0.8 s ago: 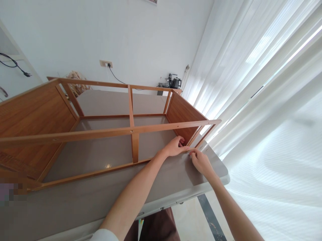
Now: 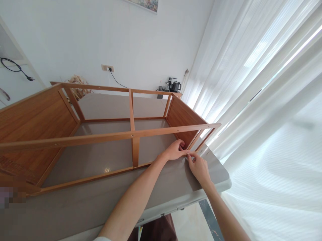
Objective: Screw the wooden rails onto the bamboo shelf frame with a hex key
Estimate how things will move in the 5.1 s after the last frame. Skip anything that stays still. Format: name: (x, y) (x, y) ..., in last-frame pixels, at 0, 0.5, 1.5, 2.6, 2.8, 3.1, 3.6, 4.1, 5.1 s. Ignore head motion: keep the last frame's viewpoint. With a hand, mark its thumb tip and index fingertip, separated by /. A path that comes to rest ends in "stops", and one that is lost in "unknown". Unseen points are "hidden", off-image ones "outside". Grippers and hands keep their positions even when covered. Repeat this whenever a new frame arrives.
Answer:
right hand: (189, 156)/(188, 157) (189, 157)/(188, 157) (188, 157)/(189, 157) (188, 157)/(189, 158) (188, 157)/(189, 157) (189, 157)/(189, 157) (189, 157)/(190, 158) (217, 158)/(216, 159) (212, 155)/(210, 155)

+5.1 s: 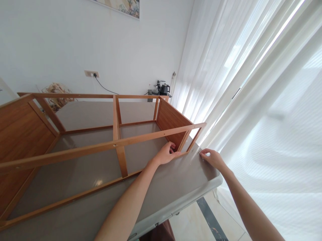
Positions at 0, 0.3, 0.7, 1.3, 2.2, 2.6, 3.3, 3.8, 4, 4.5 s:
small metal hex key: hidden hidden hidden hidden hidden hidden hidden (195, 148) (197, 145) (199, 163)
right hand: (202, 154)/(201, 154) (201, 154)/(200, 153) (198, 150)/(197, 150) (198, 152)/(198, 146) (193, 149)/(195, 148) (195, 150)/(194, 148) (194, 149)/(193, 149) (194, 149)/(193, 148) (197, 150)/(197, 146) (203, 165)/(197, 163)

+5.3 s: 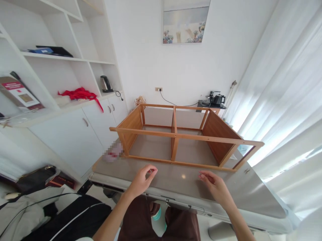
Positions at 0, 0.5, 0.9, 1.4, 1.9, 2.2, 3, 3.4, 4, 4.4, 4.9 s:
small metal hex key: (200, 176) (180, 174) (175, 169) (175, 167) (175, 168) (176, 168) (178, 168) (178, 168) (178, 169) (187, 172) (201, 176)
left hand: (156, 172)/(158, 172) (167, 163)/(167, 165) (170, 166)/(170, 165) (170, 164)/(171, 166) (170, 164)/(171, 165) (170, 164)/(170, 165) (172, 165)/(172, 165) (170, 164)/(170, 166) (170, 164)/(170, 168) (172, 168)/(172, 171) (193, 175)/(195, 175)
right hand: (201, 175)/(200, 174) (187, 172)/(186, 173) (178, 166)/(178, 168) (179, 165)/(179, 167) (180, 166)/(179, 168) (180, 166)/(179, 168) (182, 165)/(181, 166) (182, 166)/(182, 167) (182, 166)/(182, 167) (186, 164)/(182, 164) (202, 174)/(201, 177)

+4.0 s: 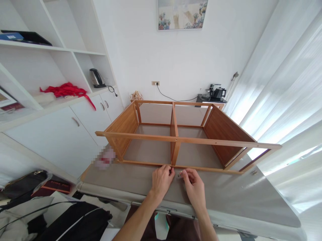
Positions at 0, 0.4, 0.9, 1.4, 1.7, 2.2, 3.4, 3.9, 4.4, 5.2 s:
bamboo shelf frame: (175, 133) (175, 133) (175, 133) (175, 133) (175, 133) (175, 133) (175, 133) (175, 133) (174, 132) (180, 128)
small metal hex key: (180, 175) (191, 178) (207, 184) hidden hidden hidden hidden hidden hidden hidden
left hand: (171, 169)/(171, 172) (174, 174)/(173, 178) (198, 184)/(199, 183) (182, 178)/(183, 177) (182, 179)/(183, 178) (182, 179)/(182, 178) (170, 176)/(172, 187) (109, 153)/(94, 143) (122, 140)/(118, 137) (136, 150)/(126, 141)
right hand: (184, 172)/(184, 172) (189, 170)/(184, 169) (208, 183)/(206, 185) (265, 176)/(264, 176) (264, 176)/(263, 176) (264, 176)/(261, 176) (250, 186)/(252, 192) (235, 172)/(256, 172) (238, 160)/(253, 157) (242, 146)/(255, 146)

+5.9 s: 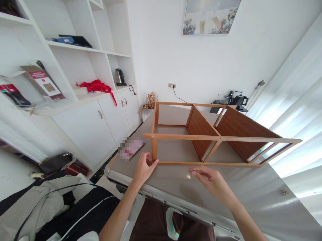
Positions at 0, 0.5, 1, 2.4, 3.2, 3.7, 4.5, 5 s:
small metal hex key: (190, 173) (159, 147) (152, 137) (153, 139) (153, 139) (151, 136) (152, 141) (171, 140)
left hand: (156, 160)/(152, 156) (144, 140)/(144, 134) (146, 137)/(153, 136) (153, 142)/(155, 137) (154, 140)/(155, 138) (151, 138)/(154, 138) (147, 135)/(154, 133) (149, 136)/(154, 136)
right hand: (194, 173)/(191, 173) (163, 149)/(161, 148) (161, 142)/(153, 141) (161, 141)/(156, 141) (160, 141)/(158, 139) (156, 134)/(157, 135) (143, 148)/(141, 142) (165, 145)/(169, 143)

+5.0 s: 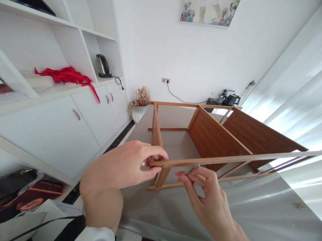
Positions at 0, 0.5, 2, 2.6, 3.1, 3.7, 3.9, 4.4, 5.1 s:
small metal hex key: (193, 169) (161, 174) (170, 172) (163, 171) (163, 172) (181, 182) (191, 194) (201, 199) (202, 196)
left hand: (158, 167)/(166, 163) (157, 169)/(166, 165) (167, 174)/(164, 165) (147, 166)/(163, 152) (153, 166)/(164, 160) (160, 165)/(163, 171) (157, 171)/(164, 173) (167, 176)/(162, 178) (166, 171)/(158, 177)
right hand: (185, 179)/(190, 175) (171, 182)/(163, 183) (181, 176)/(176, 173) (161, 186)/(149, 171) (168, 189)/(157, 179) (186, 191)/(181, 187) (196, 201)/(192, 200) (206, 206)/(202, 206) (204, 202)/(200, 201)

